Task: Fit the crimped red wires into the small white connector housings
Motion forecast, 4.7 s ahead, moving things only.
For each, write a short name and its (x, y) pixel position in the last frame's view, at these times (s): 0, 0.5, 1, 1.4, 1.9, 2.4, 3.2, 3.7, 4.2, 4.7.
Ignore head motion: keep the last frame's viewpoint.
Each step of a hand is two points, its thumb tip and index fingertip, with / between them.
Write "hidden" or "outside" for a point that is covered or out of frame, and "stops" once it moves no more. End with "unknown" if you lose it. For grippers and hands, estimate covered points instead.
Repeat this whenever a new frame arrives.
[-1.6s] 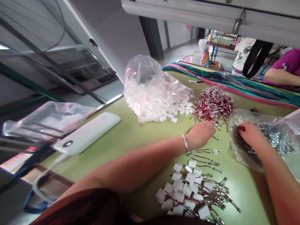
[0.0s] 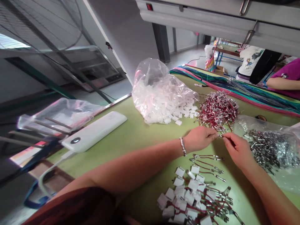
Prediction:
red crimped wire: (219, 135) (218, 142) (208, 157) stops
red crimped wire: hidden hidden hidden hidden (210, 125) (210, 138) (216, 129) (217, 138) (216, 144) (217, 139)
small metal terminal: (222, 136) (221, 143) (217, 157) (220, 158) (220, 158) (220, 158) (220, 158) hidden hidden hidden
small metal terminal: hidden hidden hidden hidden hidden hidden (228, 136) (220, 139) (220, 144) (220, 140)
left hand: (216, 136)/(213, 142) (216, 144)/(213, 149) (215, 126)/(217, 120) (210, 124)/(210, 125) (214, 121)/(213, 113) (210, 139)/(209, 138) (212, 130)/(214, 133) (215, 138)/(215, 143) (214, 144)/(213, 148) (217, 139)/(216, 144)
right hand: (224, 139)/(221, 140) (222, 145)/(223, 150) (220, 152)/(224, 163) (245, 135)/(244, 136) (242, 138)/(242, 140) (241, 138)/(237, 139) (231, 138)/(229, 139) (221, 142)/(220, 144) (221, 147)/(221, 152) (221, 143)/(220, 147)

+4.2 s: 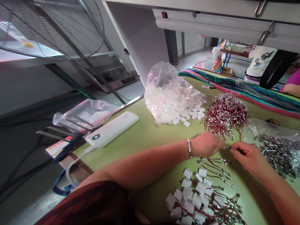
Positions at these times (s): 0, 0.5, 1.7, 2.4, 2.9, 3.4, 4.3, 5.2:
red crimped wire: (225, 147) (226, 142) (218, 159) stops
red crimped wire: hidden hidden hidden hidden (224, 125) (223, 127) (234, 134) (228, 141)
small metal terminal: (228, 148) (229, 143) (230, 163) stops
left hand: (222, 147)/(221, 151) (225, 142)/(224, 147) (218, 130)/(220, 134) (219, 134)/(219, 133) (222, 125)/(224, 126) (217, 129)/(223, 128) (227, 143)/(238, 139) (224, 141)/(223, 146)
right hand: (230, 150)/(230, 156) (230, 147)/(229, 150) (233, 152)/(231, 157) (254, 140)/(253, 137) (257, 140)/(255, 139) unknown

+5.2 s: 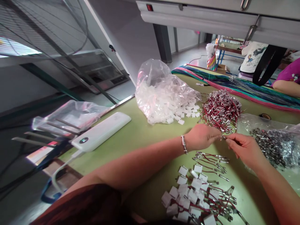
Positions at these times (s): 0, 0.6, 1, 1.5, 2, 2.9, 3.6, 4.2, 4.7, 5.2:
red crimped wire: (222, 136) (219, 147) hidden hidden hidden hidden hidden hidden hidden hidden
red crimped wire: hidden hidden hidden hidden (220, 145) (220, 142) (214, 150) (208, 164) (213, 173) (213, 173)
small white connector housing: hidden hidden hidden (185, 114) (200, 132) (211, 139) (209, 150) (199, 160) (202, 165) (202, 165)
left hand: (218, 137)/(217, 141) (202, 157)/(220, 138) (209, 151)/(221, 133) (184, 118)/(186, 118) (201, 132)/(203, 133) (215, 136)/(211, 137) (216, 149)/(211, 149) (182, 97)/(177, 91) (191, 111)/(186, 104) (189, 124)/(188, 128)
right hand: (226, 141)/(226, 146) (225, 147)/(225, 148) (212, 160)/(210, 158) (209, 167)/(208, 168) (221, 145)/(221, 151) (225, 143)/(224, 148) (216, 152)/(216, 158) (206, 165)/(205, 167) (216, 157)/(215, 160) (219, 144)/(219, 145)

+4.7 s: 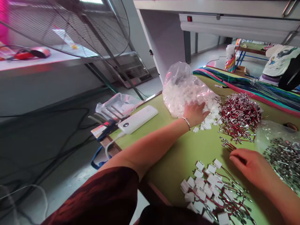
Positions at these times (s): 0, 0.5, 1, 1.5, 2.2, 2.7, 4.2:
red crimped wire: hidden (229, 146) (230, 146) (230, 146) (230, 148) (229, 157) hidden
small white connector housing: hidden hidden (211, 132) (214, 126) (224, 143) (225, 153) (217, 163)
left hand: (209, 111)/(204, 104) (207, 124)/(206, 127) (211, 136)/(208, 134) (214, 131)/(217, 124) (228, 144)/(226, 143) (226, 154)/(226, 154) (226, 137)/(225, 137)
right hand: (231, 158)/(230, 161) (236, 147)/(235, 149) (236, 148)/(234, 150) (236, 148)/(235, 153) (231, 151)/(230, 160) (224, 155)/(229, 165) (234, 147)/(231, 147)

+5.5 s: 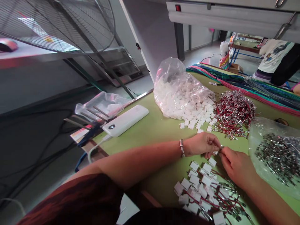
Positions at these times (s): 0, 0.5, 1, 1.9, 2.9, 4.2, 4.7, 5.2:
red crimped wire: (221, 149) (225, 162) (225, 162) hidden hidden hidden hidden hidden
small white connector housing: hidden hidden (211, 132) (219, 145) (221, 150) (216, 163) stops
small white connector housing: hidden hidden hidden hidden hidden (209, 135) (218, 141) (218, 150)
left hand: (222, 152)/(221, 150) (207, 130)/(214, 131) (213, 135)/(213, 132) (219, 146)/(225, 147) (222, 150)/(224, 150) (210, 138)/(209, 135) (221, 145)/(221, 142) (223, 157)/(221, 152)
right hand: (223, 155)/(223, 160) (228, 148)/(227, 150) (229, 145)/(230, 148) (228, 150)/(229, 159) (225, 152)/(228, 161) (229, 148)/(226, 149) (230, 147)/(227, 150) (226, 153)/(225, 159)

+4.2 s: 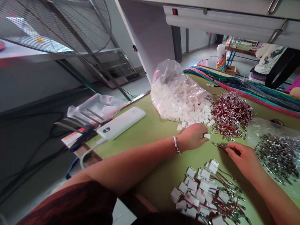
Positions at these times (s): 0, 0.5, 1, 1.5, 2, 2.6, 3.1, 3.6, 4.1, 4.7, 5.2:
red crimped wire: hidden hidden hidden (221, 147) (223, 148) (222, 146) (222, 150) (221, 156) (222, 155) (222, 151) (222, 150)
small white connector housing: (207, 136) (216, 142) (216, 151) (215, 164) stops
small white connector housing: hidden hidden hidden hidden (202, 132) (214, 141) (217, 144) (216, 148) (217, 149) (217, 145) (218, 149)
left hand: (208, 139)/(207, 136) (219, 146)/(219, 143) (221, 158)/(220, 153) (200, 127)/(194, 125) (204, 135)/(205, 131) (214, 140)/(216, 139) (218, 144)/(219, 143) (219, 147)/(221, 147) (222, 152)/(219, 148) (219, 142)/(219, 144) (223, 151)/(219, 147)
right hand: (227, 148)/(224, 150) (228, 148)/(225, 151) (224, 154)/(223, 160) (223, 153)/(222, 156) (230, 146)/(230, 148) (225, 149)/(226, 158) (223, 155)/(227, 166) (223, 157)/(228, 168) (224, 155)/(230, 165) (224, 154)/(226, 165) (223, 153)/(225, 163)

